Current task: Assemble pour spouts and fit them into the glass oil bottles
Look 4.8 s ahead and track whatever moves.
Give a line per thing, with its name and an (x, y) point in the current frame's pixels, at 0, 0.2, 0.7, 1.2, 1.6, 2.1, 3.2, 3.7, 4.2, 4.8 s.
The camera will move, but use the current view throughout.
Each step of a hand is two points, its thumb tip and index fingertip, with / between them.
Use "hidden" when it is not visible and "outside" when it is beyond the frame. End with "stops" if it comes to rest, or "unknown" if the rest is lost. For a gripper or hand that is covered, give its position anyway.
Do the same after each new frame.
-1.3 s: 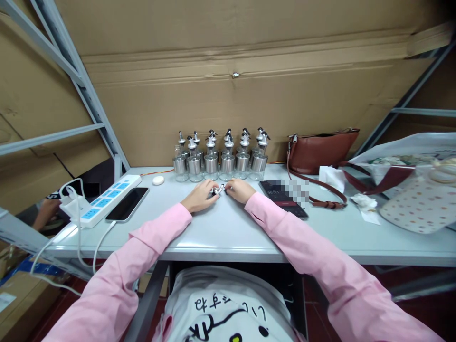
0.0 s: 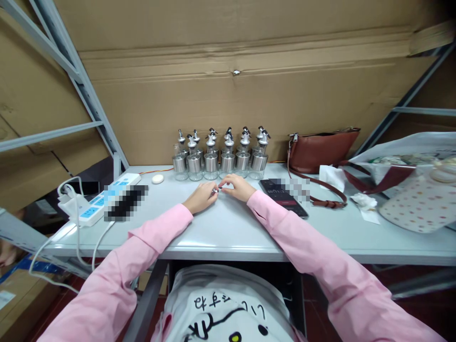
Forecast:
silver metal pour spout: (216, 190) (217, 191) (215, 193) (213, 182) (212, 178) (216, 178) (212, 185) stops
tiny black spout cap: (220, 188) (220, 187) (221, 191) (223, 195) stops
left hand: (217, 194)/(218, 193) (218, 196)/(219, 194) (219, 195)/(218, 195) (213, 184)/(217, 183) (215, 182)/(213, 179) (214, 180)/(212, 176) (221, 190)/(207, 187) (211, 179)/(205, 190) stops
right hand: (222, 190)/(218, 189) (222, 190)/(219, 189) (218, 196)/(220, 196) (222, 197)/(220, 199) (229, 189)/(222, 188) (219, 179)/(216, 184) (213, 182)/(224, 186) (211, 184)/(215, 194) (214, 191)/(220, 196) (213, 184)/(217, 191)

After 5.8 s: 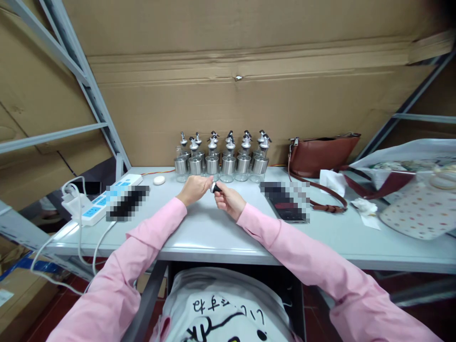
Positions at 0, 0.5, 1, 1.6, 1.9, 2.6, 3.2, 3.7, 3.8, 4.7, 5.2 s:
silver metal pour spout: (213, 187) (210, 186) (204, 183) (204, 187) stops
round black spout stopper: (217, 189) (212, 188) (214, 185) (205, 200) (201, 204) stops
glass oil bottle with steel sleeve: (195, 166) (195, 166) (195, 166) (195, 166) (195, 166) (195, 166) (195, 165) (208, 163) (208, 166) (218, 176) (217, 185)
silver metal pour spout: (194, 145) (194, 145) (194, 145) (194, 145) (194, 145) (194, 145) (192, 144) (208, 136) (207, 142) (194, 158) (193, 156)
thin black spout lever: hidden hidden hidden hidden hidden hidden (191, 140) (204, 127) (204, 132) (192, 157) (189, 152)
left hand: (213, 179)/(206, 189) (209, 177)/(204, 189) (199, 171)/(196, 187) (204, 185)/(202, 190) (202, 185)/(203, 186) (193, 166)/(190, 158) (199, 151)/(191, 141) (221, 134)/(211, 133) (221, 140)/(214, 142) (209, 148)/(204, 158) (202, 144)/(202, 159)
right hand: (214, 179)/(217, 193) (212, 186)/(219, 198) (212, 190)/(216, 190) (209, 204)/(205, 200) (209, 201)/(202, 195) (225, 192)/(221, 191) (227, 192)/(221, 193) (232, 191)/(224, 195) (230, 192)/(223, 196) (218, 191)/(223, 171) (222, 199)/(217, 193)

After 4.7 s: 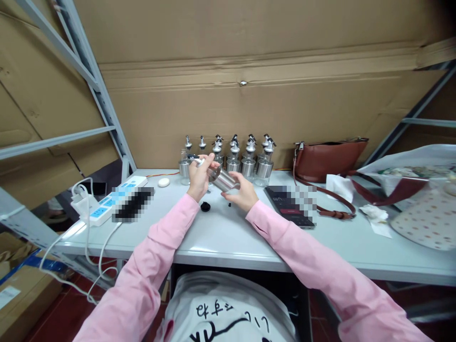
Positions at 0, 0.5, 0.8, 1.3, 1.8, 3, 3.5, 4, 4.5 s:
glass oil bottle with steel sleeve: (223, 180) (222, 188) (223, 188) (232, 171) (207, 157) (201, 168) stops
silver metal pour spout: (200, 161) (199, 159) (198, 165) (217, 171) (195, 159) (197, 173) (221, 184) (225, 185) (227, 186)
thin black spout lever: (197, 160) (195, 155) (193, 163) (214, 168) (190, 155) hidden (225, 177) (229, 178) (231, 177)
left hand: (214, 151)/(209, 161) (207, 147)/(207, 162) (212, 154)/(205, 161) (233, 173)/(224, 175) (212, 158)/(203, 163) (201, 174)/(198, 174) (227, 188)/(221, 189) (230, 190)/(224, 193) (234, 192)/(224, 194)
right hand: (222, 194)/(227, 174) (227, 202)/(221, 196) (230, 196)/(223, 198) (223, 185)/(229, 173) (236, 174)/(242, 162) (238, 176)/(238, 168) (225, 188)/(224, 173) (229, 183)/(223, 174) (233, 182)/(226, 177)

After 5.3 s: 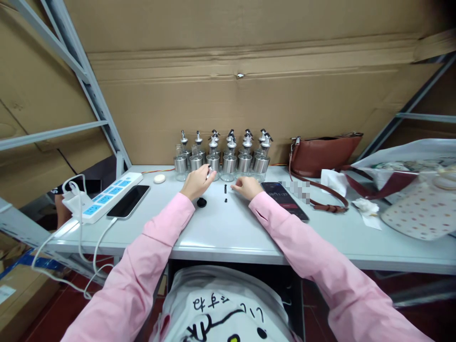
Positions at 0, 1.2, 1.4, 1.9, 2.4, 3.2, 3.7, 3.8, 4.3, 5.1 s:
silver metal pour spout: (210, 173) (211, 173) (211, 173) (211, 174) (212, 175) (213, 175) (217, 181) stops
left hand: (214, 172)/(210, 177) (214, 174)/(212, 172) (214, 174)/(212, 171) (214, 175)/(213, 172) (216, 176)/(216, 172) (216, 177)/(213, 172) (220, 185)/(219, 183) (221, 186)/(219, 184) (222, 184)/(219, 185) (222, 184)/(223, 180)
right hand: (233, 185)/(235, 187) (232, 189)/(231, 189) (234, 187)/(231, 187) (235, 189)/(231, 189) (237, 189)/(228, 190) (231, 187)/(224, 187) (224, 181)/(220, 180) stops

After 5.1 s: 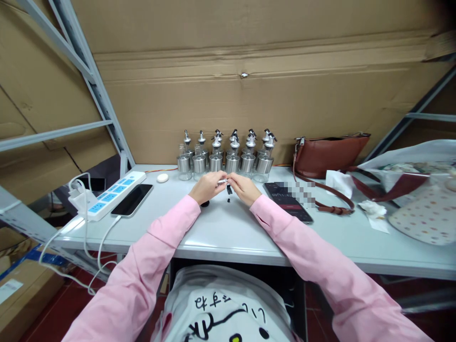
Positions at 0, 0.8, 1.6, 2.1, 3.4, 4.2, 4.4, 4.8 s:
silver metal pour spout: (222, 181) (223, 183) (226, 182) (215, 167) (210, 168) stops
tiny black spout cap: hidden hidden hidden (234, 179) (240, 206) (234, 199) stops
left hand: (226, 183)/(226, 180) (226, 185)/(228, 182) (231, 184)/(228, 183) (216, 169)/(217, 169) (213, 170)/(211, 171) (213, 170)/(212, 171) unknown
right hand: (228, 180)/(224, 183) (227, 181)/(228, 185) (228, 176)/(233, 186) (229, 173)/(237, 184) (245, 213)/(243, 210) (229, 193)/(229, 199) (227, 201)/(227, 201) (231, 204)/(229, 199)

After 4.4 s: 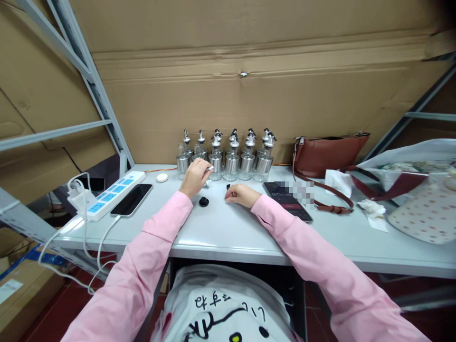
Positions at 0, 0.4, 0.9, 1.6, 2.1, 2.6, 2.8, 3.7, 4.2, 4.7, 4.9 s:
silver metal pour spout: (211, 168) (211, 168) (211, 169) (221, 175) (226, 177) (219, 180) (219, 179) (213, 179) (212, 179) (193, 172) (197, 176)
round black spout stopper: hidden hidden hidden hidden (231, 177) (223, 182) (222, 182) (216, 180) (217, 180) (232, 178) (227, 175)
right hand: (226, 200)/(226, 200) (231, 204)/(228, 199) (231, 207)/(226, 201) (228, 173)/(224, 177) (227, 168)/(230, 178) (222, 178)/(229, 181) (222, 177)/(231, 181) (220, 185)/(219, 189) (221, 183)/(219, 188) (231, 182)/(226, 183) (230, 180)/(227, 177)

